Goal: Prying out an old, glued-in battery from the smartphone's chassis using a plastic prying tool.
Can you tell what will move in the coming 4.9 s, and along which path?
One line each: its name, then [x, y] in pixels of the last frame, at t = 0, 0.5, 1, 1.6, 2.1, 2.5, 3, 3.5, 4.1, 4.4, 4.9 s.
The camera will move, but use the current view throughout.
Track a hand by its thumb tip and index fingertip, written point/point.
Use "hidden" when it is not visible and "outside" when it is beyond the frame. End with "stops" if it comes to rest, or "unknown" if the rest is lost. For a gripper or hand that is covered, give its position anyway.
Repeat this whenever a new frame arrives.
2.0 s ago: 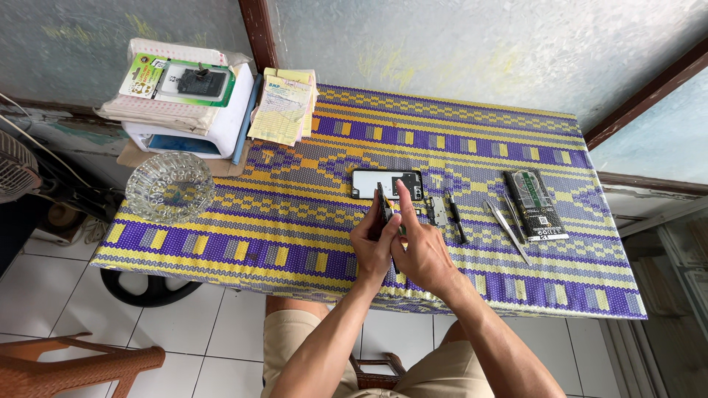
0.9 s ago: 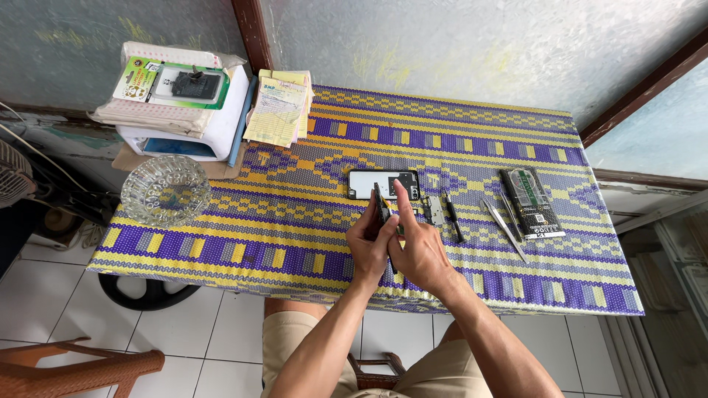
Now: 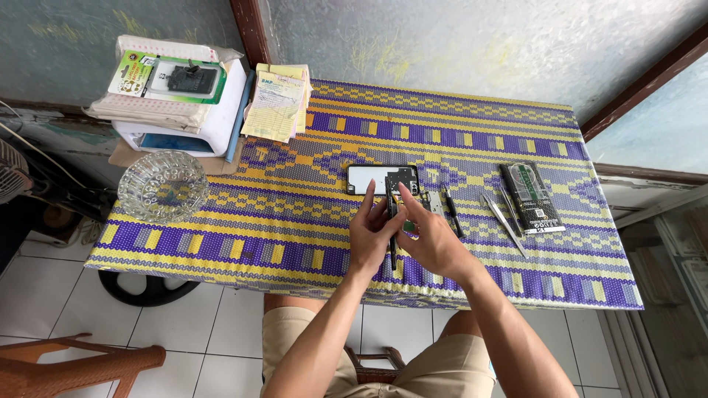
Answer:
left hand: [405, 221]/[372, 188] [412, 226]/[390, 190] [414, 231]/[389, 193] [405, 230]/[390, 199] [404, 230]/[389, 198] [404, 231]/[389, 199] [404, 232]/[389, 198] [403, 232]/[389, 198] [404, 232]/[389, 199] stops
right hand: [403, 243]/[407, 188] [402, 240]/[397, 200] [404, 244]/[388, 212] [396, 241]/[377, 206] [396, 237]/[384, 218] [399, 240]/[389, 222] [398, 241]/[385, 220] [398, 241]/[389, 227] [397, 243]/[385, 213] [398, 243]/[388, 215] [395, 243]/[389, 209]

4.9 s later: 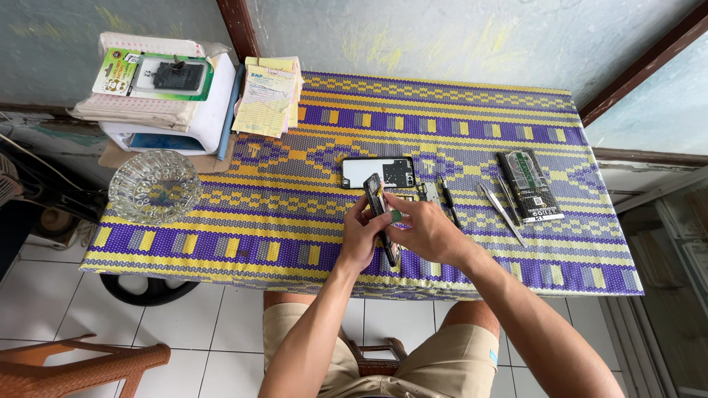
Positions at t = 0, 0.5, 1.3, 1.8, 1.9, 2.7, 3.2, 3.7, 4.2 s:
left hand: [392, 219]/[385, 197] [390, 220]/[382, 200] [389, 219]/[383, 201] [388, 216]/[383, 201] [387, 214]/[383, 200] [384, 217]/[383, 191] [369, 216]/[378, 186] [404, 234]/[385, 182] [395, 245]/[393, 186]
right hand: [390, 236]/[383, 202] [388, 235]/[385, 234] [387, 234]/[385, 231] [390, 232]/[389, 229] [392, 231]/[389, 229] [406, 233]/[398, 219] [393, 232]/[394, 225] [400, 239]/[394, 212] [393, 247]/[394, 213]

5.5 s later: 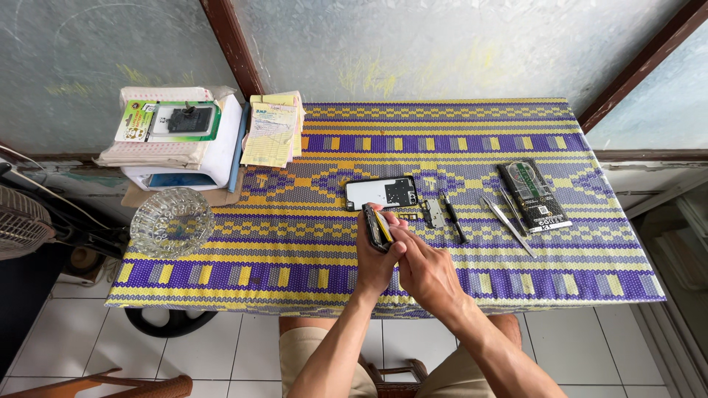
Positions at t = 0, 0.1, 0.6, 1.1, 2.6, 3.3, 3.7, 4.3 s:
black smartphone chassis: [376, 230] [375, 231] [372, 229] [367, 227] [360, 231] [398, 252] [398, 243] [388, 220]
silver phone battery with yellow edges: [383, 227] [383, 228] [380, 225] [376, 223] [365, 227] [410, 221] [408, 215] [392, 239]
left hand: [408, 252]/[383, 215] [407, 246]/[383, 215] [406, 240]/[378, 214] [399, 234]/[371, 212] [389, 232]/[368, 219] [420, 241]/[399, 226] [384, 247]/[395, 209] [369, 246]/[378, 219]
right hand: [399, 255]/[384, 235] [400, 250]/[387, 231] [401, 242]/[386, 234] [395, 238]/[382, 234] [384, 241]/[379, 251] [433, 213]/[425, 208] [421, 226]/[418, 210] [417, 244]/[394, 225]

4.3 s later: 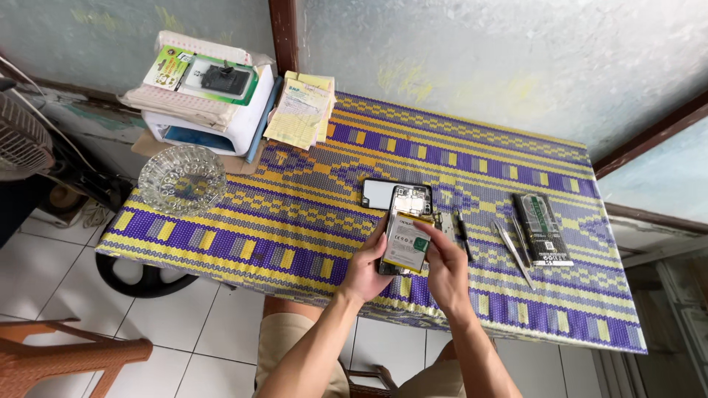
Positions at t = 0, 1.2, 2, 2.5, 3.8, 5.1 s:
black smartphone chassis: [406, 224] [407, 243] [408, 242] [396, 225] [400, 224] [415, 237]
silver phone battery with yellow edges: [407, 243] [411, 262] [416, 271] [412, 247] [413, 233] [416, 263]
left hand: [383, 245]/[395, 221] [389, 232]/[421, 256] [391, 243]/[424, 254] [395, 226]/[423, 214] [397, 228]/[415, 244] [399, 231]/[440, 248]
right hand: [430, 253]/[412, 230] [393, 250]/[394, 258] [398, 257]/[411, 261] [400, 267]/[398, 253] [413, 242]/[412, 247] [394, 256]/[398, 258]

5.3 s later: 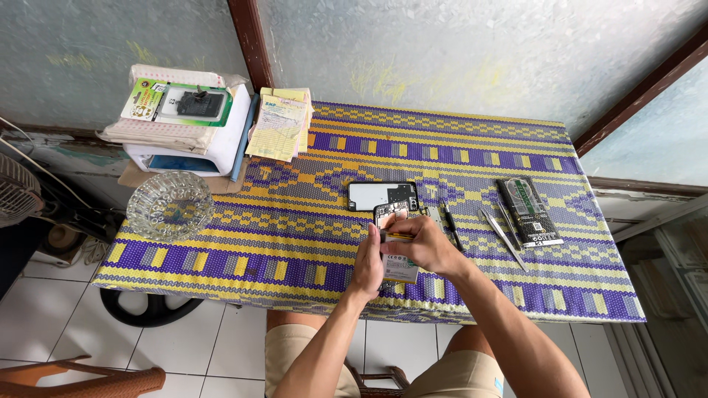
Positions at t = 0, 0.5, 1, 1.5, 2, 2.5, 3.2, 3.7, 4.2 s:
left hand: [369, 226]/[418, 244] [373, 234]/[408, 255] [368, 237]/[401, 263] [385, 239]/[406, 232] [416, 246]/[410, 253] [414, 245]/[401, 250] [414, 249]/[407, 211] [416, 244]/[414, 220] [407, 232]/[406, 240]
right hand: [376, 254]/[378, 256] [378, 260]/[380, 260] [381, 261]/[384, 264] [384, 247]/[390, 259] [388, 245]/[388, 260] [392, 251]/[387, 263] [396, 242]/[392, 248] [396, 239]/[396, 252] [396, 243]/[400, 256]

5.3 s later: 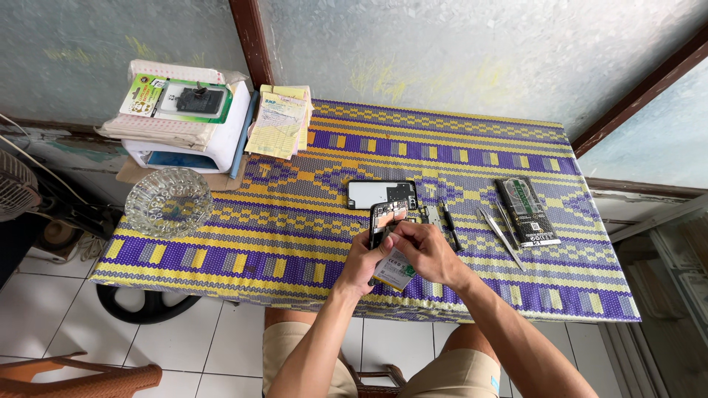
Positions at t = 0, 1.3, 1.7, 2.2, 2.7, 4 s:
left hand: [401, 235]/[403, 243] [417, 257]/[410, 238] [410, 248]/[401, 249] [402, 250]/[392, 249] [404, 253]/[397, 250] [373, 234]/[380, 261]
right hand: [392, 246]/[400, 261] [392, 245]/[394, 253] [394, 248]/[395, 260] [390, 248]/[398, 263] [390, 255]/[397, 265] [381, 268]/[392, 267]

